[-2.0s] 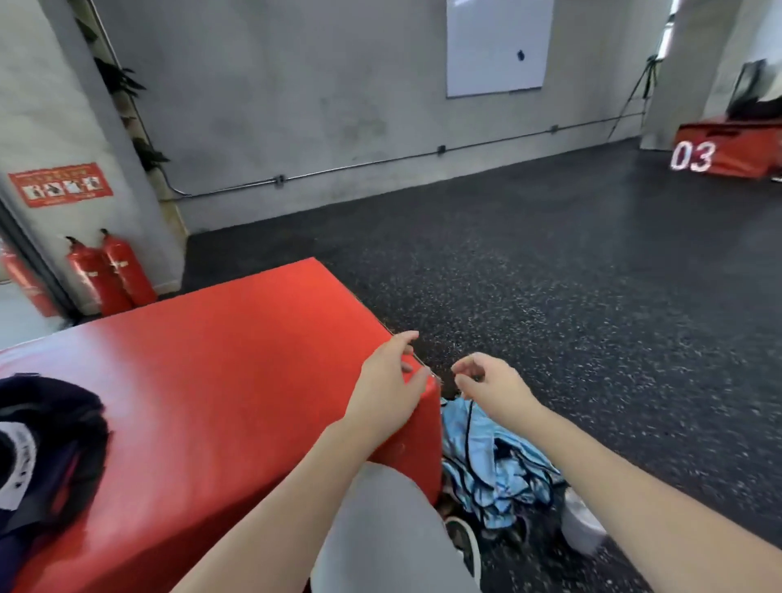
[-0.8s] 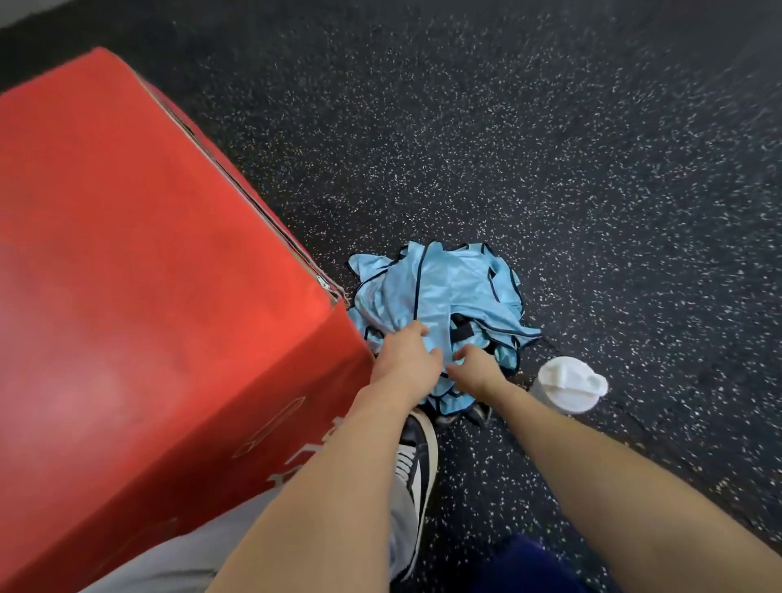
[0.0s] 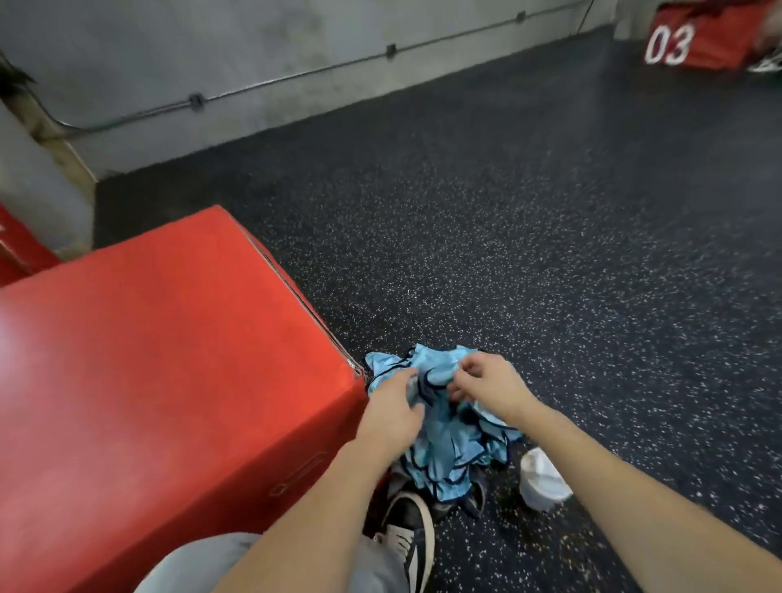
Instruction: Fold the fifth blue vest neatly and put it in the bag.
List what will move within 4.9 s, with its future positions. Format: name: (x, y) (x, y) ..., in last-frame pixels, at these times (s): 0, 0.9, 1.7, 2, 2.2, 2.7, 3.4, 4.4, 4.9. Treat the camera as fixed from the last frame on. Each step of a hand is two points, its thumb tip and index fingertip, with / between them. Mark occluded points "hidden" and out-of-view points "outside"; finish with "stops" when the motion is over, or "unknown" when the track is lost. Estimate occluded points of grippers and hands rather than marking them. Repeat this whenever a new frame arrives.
light blue vest with black trim: (440, 403) (261, 165) outside outside outside (124, 402) (138, 395) (125, 394) (101, 399)
left hand: (416, 402)/(416, 370) outside unknown

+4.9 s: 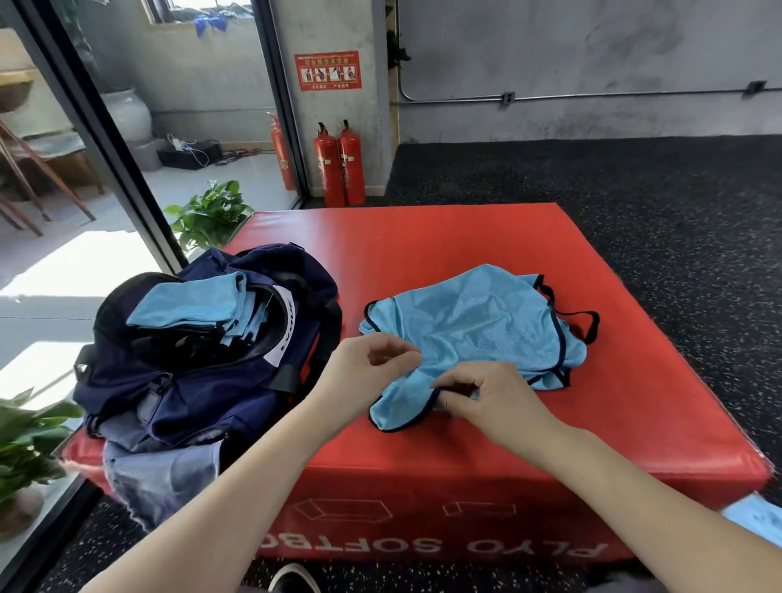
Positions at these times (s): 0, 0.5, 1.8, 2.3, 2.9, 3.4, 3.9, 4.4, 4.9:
light blue vest with black trim: (470, 330) (480, 334) (475, 346) (474, 381) (471, 365) (472, 372) (472, 376) (481, 382) (483, 387)
left hand: (418, 360)/(419, 354) (437, 420)/(434, 390) (305, 383)/(336, 373) (349, 430)/(373, 433) (436, 368)/(437, 353) (435, 350)/(431, 355) (421, 342)/(434, 343) (361, 367)/(375, 366) (345, 461)/(364, 468)
right hand: (433, 400)/(428, 397) (437, 399)/(441, 398) (637, 384)/(613, 373) (579, 429)/(577, 430) (464, 374)/(459, 360) (455, 368)/(458, 359) (492, 357)/(492, 356) (592, 387)/(575, 382) (603, 448)/(580, 438)

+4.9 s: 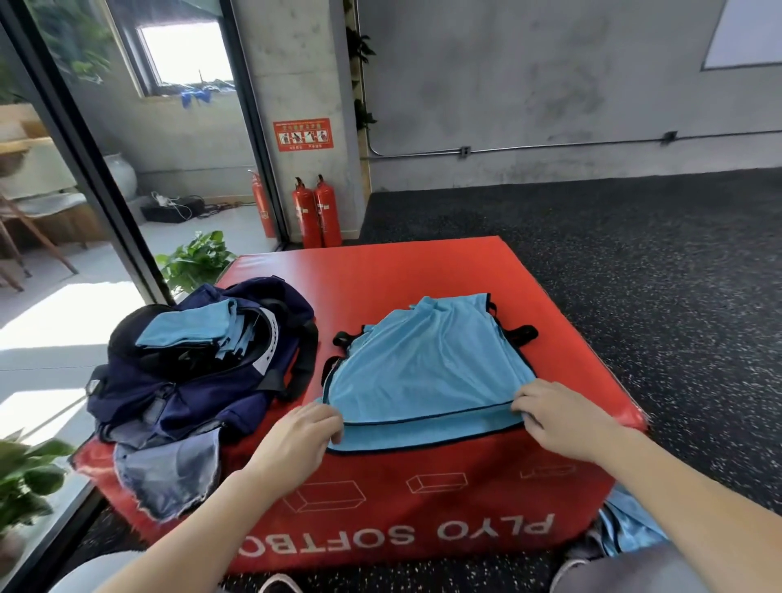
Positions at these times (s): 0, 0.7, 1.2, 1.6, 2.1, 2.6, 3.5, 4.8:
light blue vest with black trim: (428, 373) (429, 367) (433, 290) (447, 161) (433, 105) (420, 215) (395, 122) (443, 380)
left hand: (320, 437)/(335, 441) (330, 425)/(344, 419) (306, 221)/(310, 214) outside outside (269, 90)/(257, 92) (273, 107)/(266, 106) (340, 311)/(350, 302)
right hand: (521, 413)/(507, 410) (541, 416)/(531, 412) (576, 231)/(573, 232) outside outside (563, 64)/(577, 47) (517, 86)/(522, 82) (539, 312)/(532, 311)

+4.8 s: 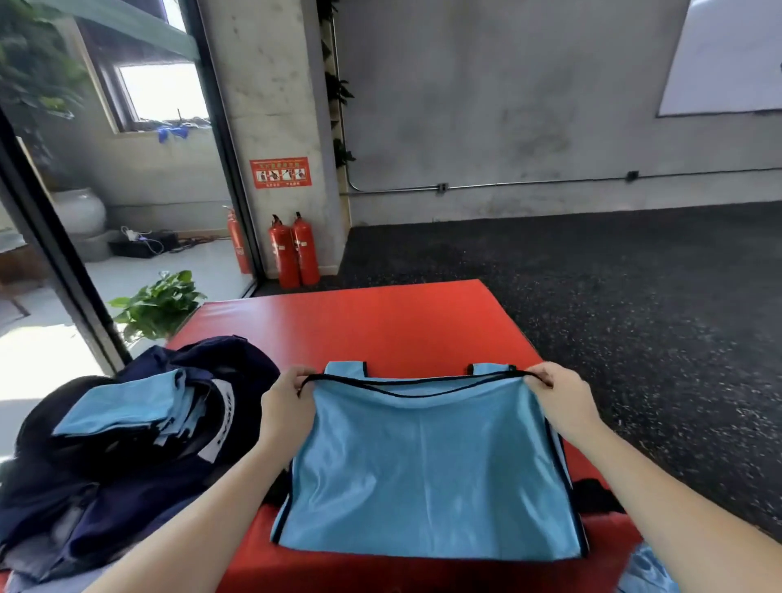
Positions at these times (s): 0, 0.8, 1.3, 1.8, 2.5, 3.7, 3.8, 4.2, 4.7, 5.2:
light blue vest with black trim: (425, 465) (425, 489) (423, 482) (421, 466) (422, 472) (417, 454) (416, 456) (427, 437) (433, 416) (438, 408)
left hand: (305, 383)/(317, 372) (306, 407)/(310, 409) (320, 396)/(320, 395) (320, 374)/(318, 370) (315, 389)/(315, 375) (388, 497)/(364, 459) (383, 513)/(361, 467) (368, 472)/(353, 431) (373, 458)/(357, 430) (359, 428)/(335, 422)
right hand: (529, 378)/(521, 377) (514, 388)/(513, 390) (502, 395)/(503, 393) (505, 370)/(506, 369) (500, 379)/(504, 368) (449, 492)/(460, 446) (451, 503)/(460, 452) (470, 473)/(483, 429) (470, 477)/(474, 445) (518, 487)/(507, 473)

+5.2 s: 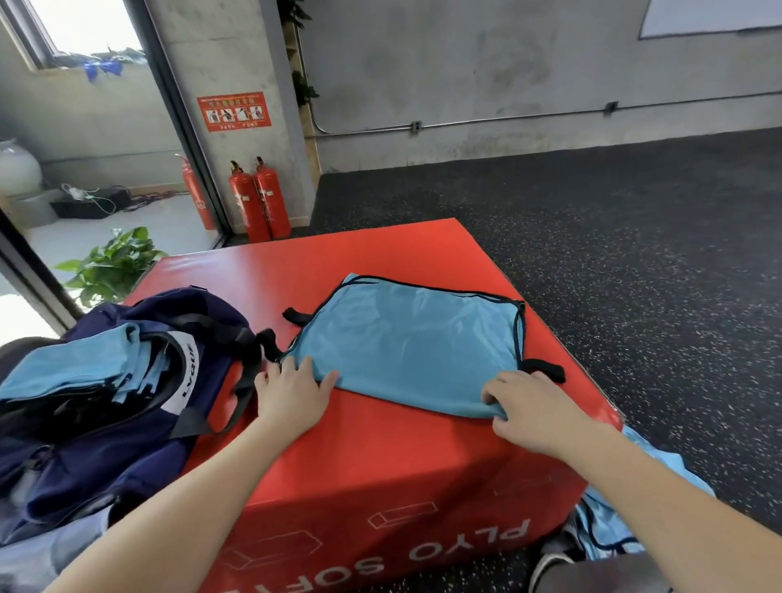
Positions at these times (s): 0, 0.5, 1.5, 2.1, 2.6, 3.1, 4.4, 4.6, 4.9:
light blue vest with black trim: (413, 345) (416, 329) (378, 374) (388, 386) (397, 440) (389, 407) (372, 414) (383, 414) (389, 409)
left hand: (333, 371)/(309, 367) (338, 335)/(327, 320) (360, 478)/(345, 444) (320, 491)/(326, 480) (301, 433)/(297, 435) (288, 365)/(289, 366) (316, 364)/(318, 351) (313, 354)/(316, 356) (306, 352)/(305, 354)
right hand: (494, 413)/(483, 401) (440, 400)/(441, 400) (459, 439)/(461, 422) (486, 458)/(480, 448) (475, 395)/(478, 403) (430, 336)/(433, 344) (366, 367)/(353, 335) (397, 348)/(388, 341) (417, 339)/(417, 343)

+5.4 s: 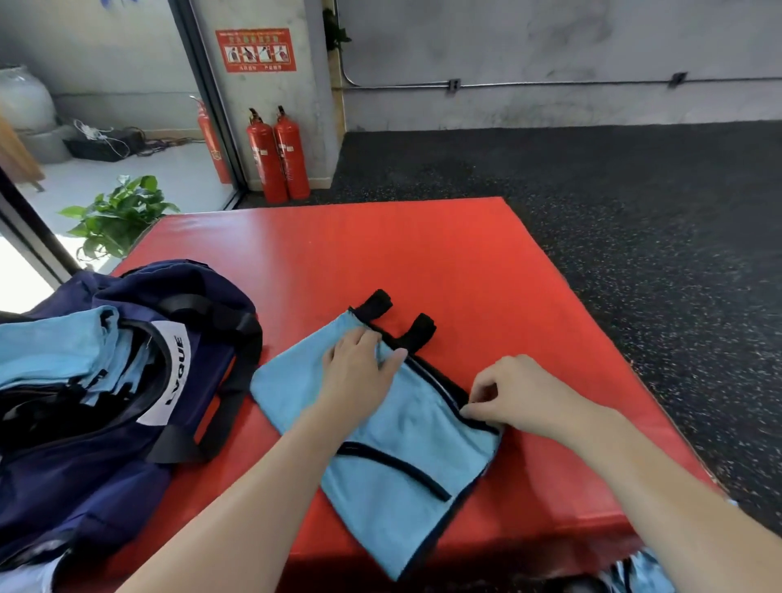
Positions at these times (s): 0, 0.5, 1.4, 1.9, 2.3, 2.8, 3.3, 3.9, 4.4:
light blue vest with black trim: (391, 428) (397, 410) (388, 421) (396, 413) (414, 444) (409, 414) (411, 413) (394, 415) (401, 386)
left hand: (400, 347)/(379, 338) (457, 379)/(442, 343) (386, 544)/(369, 469) (358, 485)/(355, 481) (353, 416)/(353, 418) (345, 383)/(332, 365) (331, 421)/(338, 384) (340, 389)/(363, 381) (359, 432)/(363, 419)
right hand: (461, 413)/(475, 415) (479, 458)/(492, 452) (466, 504)/(452, 494) (469, 486)/(467, 484) (467, 399)/(460, 402) (429, 353)/(425, 355) (425, 348)/(422, 353) (401, 403)/(425, 419) (425, 410)/(427, 388)

